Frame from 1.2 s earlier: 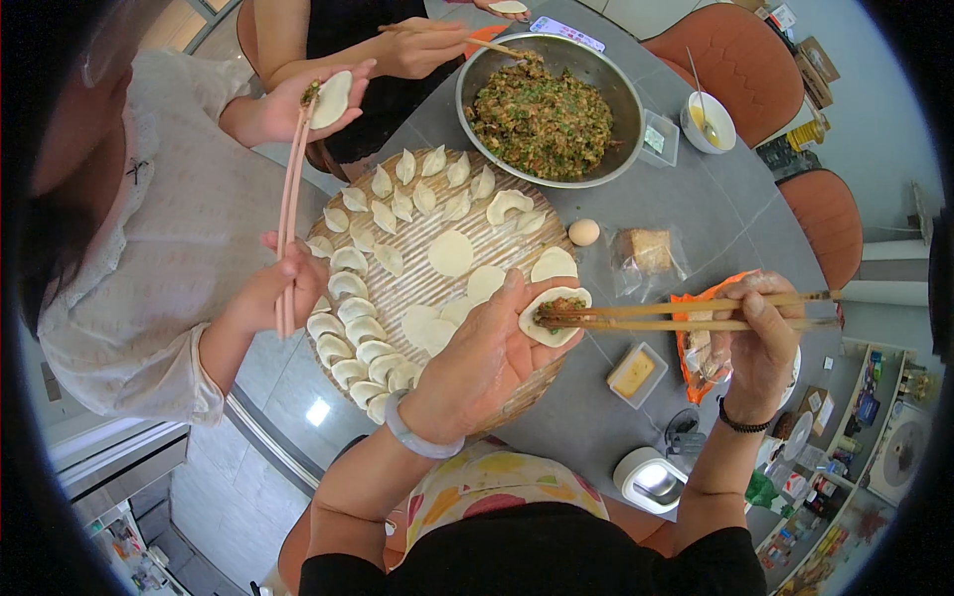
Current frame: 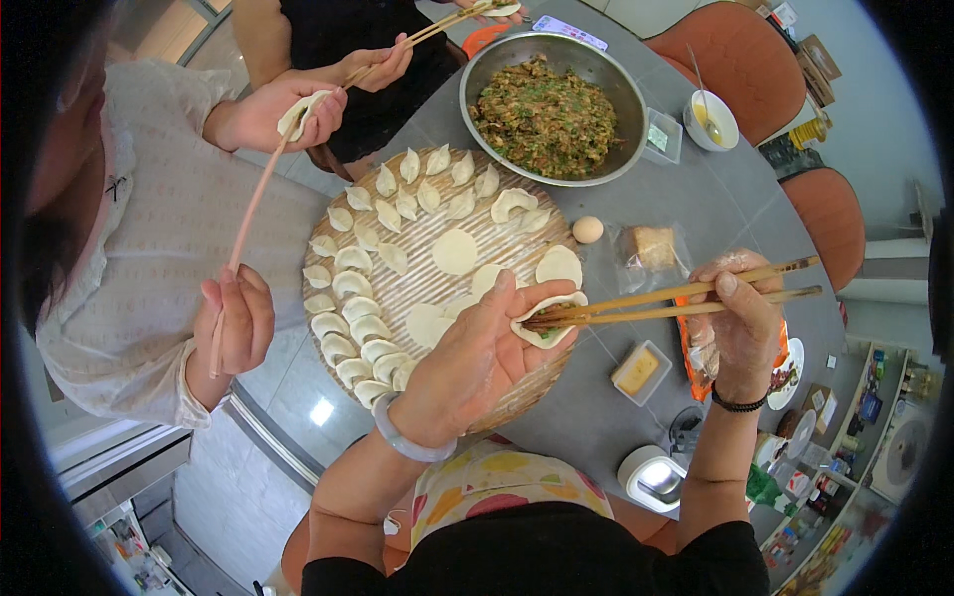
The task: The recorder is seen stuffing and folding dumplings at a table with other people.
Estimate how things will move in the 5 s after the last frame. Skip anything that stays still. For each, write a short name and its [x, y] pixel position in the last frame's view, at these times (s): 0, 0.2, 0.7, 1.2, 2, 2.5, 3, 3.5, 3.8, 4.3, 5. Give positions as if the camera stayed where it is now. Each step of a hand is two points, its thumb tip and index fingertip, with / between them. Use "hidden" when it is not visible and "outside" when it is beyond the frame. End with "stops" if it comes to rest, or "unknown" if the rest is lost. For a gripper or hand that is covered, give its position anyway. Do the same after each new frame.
pair of wooden chopsticks: [674, 302] [673, 307] [657, 292] [680, 296] [687, 183] [656, 175] stops
dumpling wrapper with filling: [549, 320] [541, 316] [541, 321] [544, 313] [541, 317] [572, 352] [589, 480] [454, 567] [404, 587] [371, 585] [491, 581]
left hand: [501, 272]/[569, 291] [497, 270]/[564, 289] [494, 270]/[563, 294] [498, 267]/[562, 284] [559, 340]/[564, 291] [589, 385]/[580, 316] [601, 507]/[607, 441] [469, 593]/[472, 546] outside/[422, 575] outside/[394, 576] [509, 580]/[517, 556]
right hand: [732, 277]/[715, 268] [739, 279]/[719, 273] [728, 260]/[712, 257] [741, 267]/[721, 267] [692, 172]/[684, 172] [629, 317]/[623, 277] [630, 493]/[652, 454] [506, 576]/[518, 560] outside/[467, 591] outside [515, 595]/[538, 586]

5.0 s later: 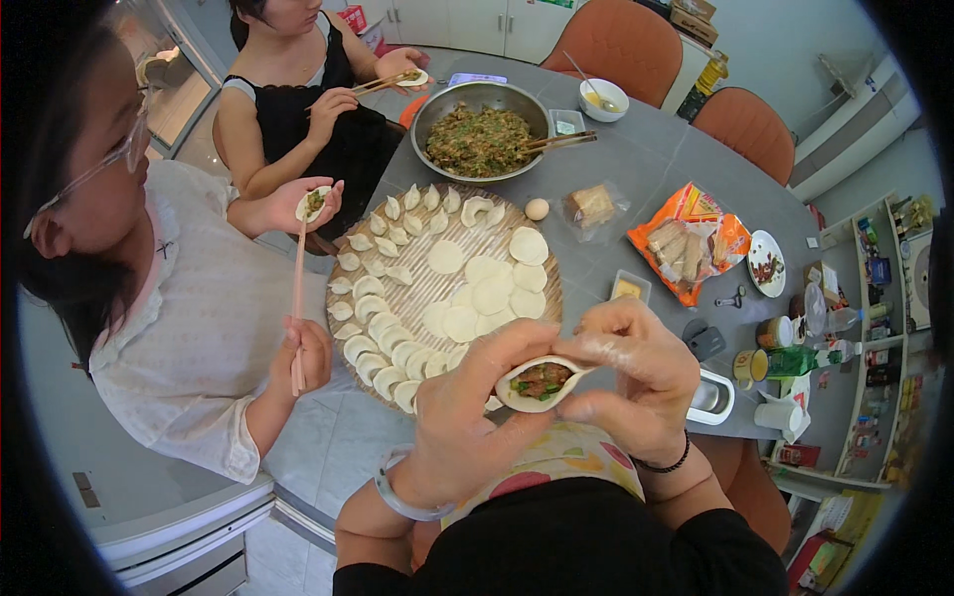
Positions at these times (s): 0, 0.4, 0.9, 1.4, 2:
dumpling wrapper with filling: [540, 381] [554, 368] stops
left hand: [562, 398]/[543, 329] [576, 391]/[553, 310] [568, 391]/[545, 311] [562, 386]/[558, 333] [553, 383]/[559, 347]
right hand: [566, 387]/[576, 358] [578, 368]/[585, 345] [559, 382]/[569, 357] [557, 378]/[562, 360] [546, 381]/[554, 361]

